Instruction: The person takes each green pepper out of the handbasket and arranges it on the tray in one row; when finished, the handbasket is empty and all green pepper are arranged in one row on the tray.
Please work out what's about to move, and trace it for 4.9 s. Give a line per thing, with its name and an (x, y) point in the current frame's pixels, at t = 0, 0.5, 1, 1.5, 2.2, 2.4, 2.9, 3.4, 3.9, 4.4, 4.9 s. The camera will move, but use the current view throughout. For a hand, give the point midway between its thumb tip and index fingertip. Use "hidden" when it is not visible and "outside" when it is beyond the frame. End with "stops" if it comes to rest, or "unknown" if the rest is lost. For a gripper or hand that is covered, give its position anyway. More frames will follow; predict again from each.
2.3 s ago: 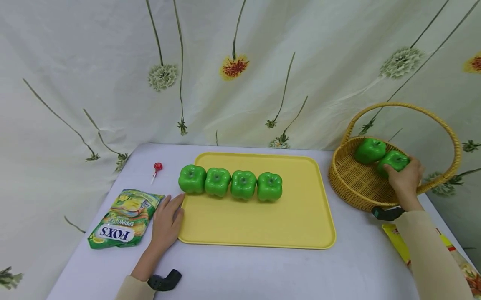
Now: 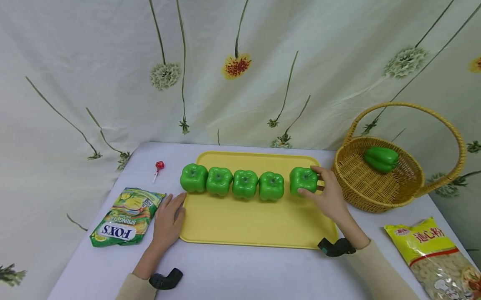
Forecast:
green bell pepper: (304, 181) (297, 187) stops
green bell pepper: (381, 159) (381, 159) (381, 159) (381, 159) (381, 159) (381, 159) (381, 159) (381, 157) (377, 158) (373, 157) (370, 152)
right hand: (296, 178) (289, 184) (289, 185) (317, 168) (399, 129) (399, 129) (390, 142) (381, 152) (377, 155) (373, 152) (366, 147)

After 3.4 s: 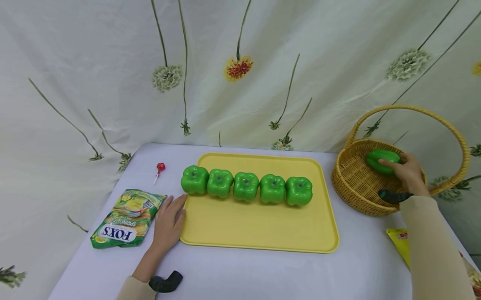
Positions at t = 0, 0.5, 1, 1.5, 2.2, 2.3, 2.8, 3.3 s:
green bell pepper: (383, 161) (379, 162) (376, 160) (373, 155) (376, 166) (378, 169) (344, 183) hidden
right hand: (383, 155) (379, 158) (375, 155) (368, 149) (372, 163) (372, 166) (335, 181) unknown

